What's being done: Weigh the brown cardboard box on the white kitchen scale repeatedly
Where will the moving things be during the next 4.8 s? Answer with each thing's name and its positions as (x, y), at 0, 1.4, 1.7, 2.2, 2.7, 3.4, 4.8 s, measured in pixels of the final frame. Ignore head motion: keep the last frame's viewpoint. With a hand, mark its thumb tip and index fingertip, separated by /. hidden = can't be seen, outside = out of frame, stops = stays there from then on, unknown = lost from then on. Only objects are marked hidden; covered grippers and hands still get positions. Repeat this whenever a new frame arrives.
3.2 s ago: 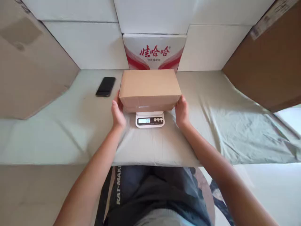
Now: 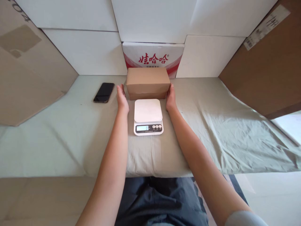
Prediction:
brown cardboard box: (148, 83) (147, 82) (148, 74) (147, 94) (149, 97) stops
left hand: (115, 84)/(125, 83) (118, 85)/(130, 83) (112, 82)/(127, 78) (112, 114)/(125, 103) (114, 114)/(125, 103) (114, 114)/(126, 104) (109, 108)/(116, 97)
right hand: (172, 85)/(169, 80) (169, 84)/(163, 81) (174, 80)/(169, 71) (175, 106)/(172, 92) (175, 107)/(172, 95) (176, 108)/(172, 96) (184, 103)/(179, 95)

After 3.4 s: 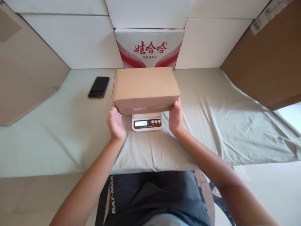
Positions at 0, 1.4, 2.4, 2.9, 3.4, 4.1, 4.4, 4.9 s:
left hand: (109, 110)/(122, 98) (104, 103)/(111, 91) (105, 104)/(117, 96) (105, 104)/(118, 96) (106, 105)/(120, 97) (105, 105)/(120, 96) (103, 108)/(117, 96) (106, 109)/(116, 96)
right hand: (175, 101)/(171, 88) (184, 96)/(178, 88) (182, 96)/(175, 89) (182, 96)/(174, 91) (182, 96)/(173, 90) (182, 96)/(174, 89) (182, 97)/(175, 88) (180, 98)/(170, 91)

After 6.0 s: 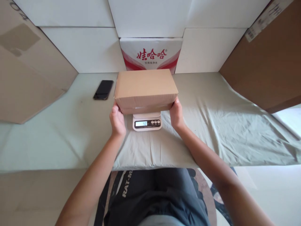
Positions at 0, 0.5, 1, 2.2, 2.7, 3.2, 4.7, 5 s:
brown cardboard box: (146, 91) (150, 69) (146, 78) hidden hidden (144, 71) (147, 93) (146, 94)
left hand: (111, 108)/(123, 97) (118, 78)/(130, 74) (119, 82)/(129, 81) unknown
right hand: (176, 98)/(166, 89) (173, 79)/(170, 70) (166, 82)/(161, 76) unknown

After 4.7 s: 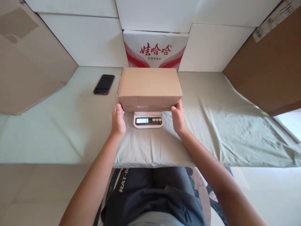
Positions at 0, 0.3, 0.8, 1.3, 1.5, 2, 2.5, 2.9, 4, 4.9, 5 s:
left hand: (115, 105)/(126, 96) (116, 105)/(126, 96) (116, 105)/(126, 96) (116, 105)/(127, 96) (116, 106)/(126, 96) (116, 105)/(124, 94) (112, 104)/(123, 93) (111, 104)/(123, 94) (110, 104)/(120, 92) (114, 103)/(124, 94) (114, 104)/(125, 94)
right hand: (171, 106)/(171, 92) (171, 106)/(170, 91) (171, 105)/(171, 91) (171, 105)/(171, 91) (172, 105)/(171, 90) (176, 103)/(175, 88) (179, 102)/(176, 89) (179, 103)/(178, 90) (177, 102)/(172, 93) stops

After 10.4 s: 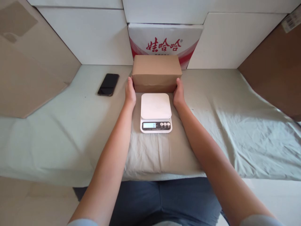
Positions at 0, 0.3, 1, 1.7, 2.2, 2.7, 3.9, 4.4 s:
brown cardboard box: (157, 73) (157, 67) (160, 89) (159, 91) stops
right hand: (178, 79)/(174, 74) (181, 75)/(177, 69) (188, 107)/(185, 91) (187, 108)/(183, 93) (186, 108)/(183, 92) (194, 107)/(189, 90) (197, 103)/(192, 92) (197, 102)/(190, 94)

